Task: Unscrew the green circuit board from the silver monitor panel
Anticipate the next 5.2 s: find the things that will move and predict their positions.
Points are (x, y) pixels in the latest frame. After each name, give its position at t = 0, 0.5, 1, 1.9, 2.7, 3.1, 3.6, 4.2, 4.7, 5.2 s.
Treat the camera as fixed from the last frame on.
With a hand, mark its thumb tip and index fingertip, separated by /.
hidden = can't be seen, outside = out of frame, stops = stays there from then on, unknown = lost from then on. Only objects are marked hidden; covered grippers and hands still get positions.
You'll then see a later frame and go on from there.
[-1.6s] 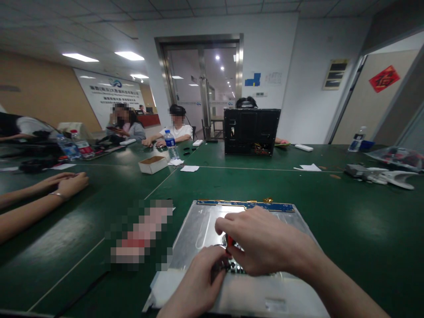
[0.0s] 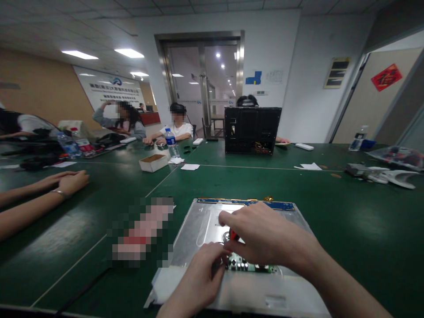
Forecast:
right hand: (231, 243)/(229, 234) (233, 240)/(229, 234) (234, 241)/(228, 234) (236, 249)/(230, 239) (234, 243)/(230, 234) (236, 248)/(231, 239) (236, 247)/(229, 236) (233, 246)/(228, 237) (239, 247)/(233, 238) (237, 249)/(231, 238)

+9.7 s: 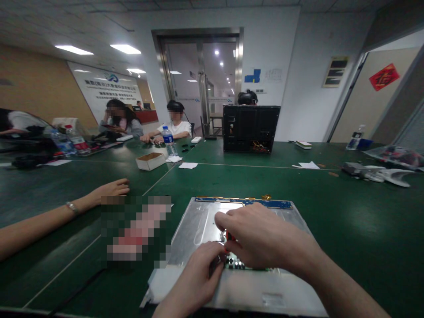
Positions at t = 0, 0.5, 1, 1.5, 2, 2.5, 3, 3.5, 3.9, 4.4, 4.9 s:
right hand: (229, 243)/(226, 236) (231, 248)/(223, 238) (231, 250)/(225, 238) (228, 249)/(225, 238) (224, 251)/(225, 237) (223, 240)/(224, 229) (229, 243)/(223, 233) (230, 249)/(224, 237) (223, 247)/(225, 234) (222, 245)/(225, 231) (221, 243)/(225, 232)

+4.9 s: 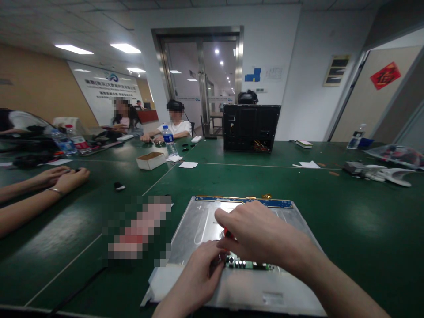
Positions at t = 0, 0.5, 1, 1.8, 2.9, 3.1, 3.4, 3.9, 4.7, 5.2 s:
right hand: (221, 242)/(225, 231) (226, 240)/(223, 232) (215, 238)/(230, 232) (223, 235)/(227, 229) (228, 237)/(224, 226) (219, 244)/(225, 226) (229, 236)/(225, 224) (224, 232)/(225, 224) (231, 236)/(227, 228) (221, 236)/(231, 228)

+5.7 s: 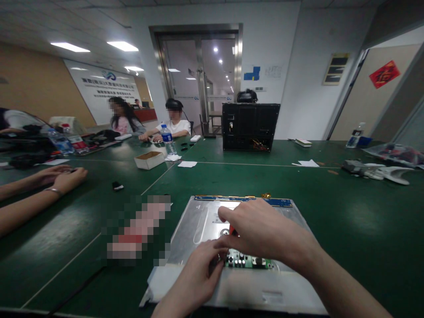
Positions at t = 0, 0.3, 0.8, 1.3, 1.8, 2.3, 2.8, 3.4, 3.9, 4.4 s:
right hand: (217, 243)/(227, 228) (230, 235)/(225, 226) (220, 237)/(229, 229) (218, 245)/(224, 227) (225, 246)/(220, 229) (228, 237)/(224, 228) (224, 234)/(227, 225) (222, 235)/(226, 225) stops

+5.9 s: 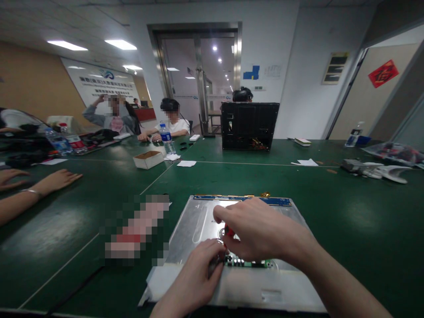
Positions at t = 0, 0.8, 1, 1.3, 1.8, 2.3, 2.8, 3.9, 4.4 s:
right hand: (228, 237)/(221, 226) (223, 233)/(227, 228) (226, 242)/(223, 228) (226, 238)/(223, 228) (229, 240)/(223, 230) (226, 242)/(220, 227) (219, 248)/(221, 230) (222, 244)/(223, 229) (230, 236)/(224, 229)

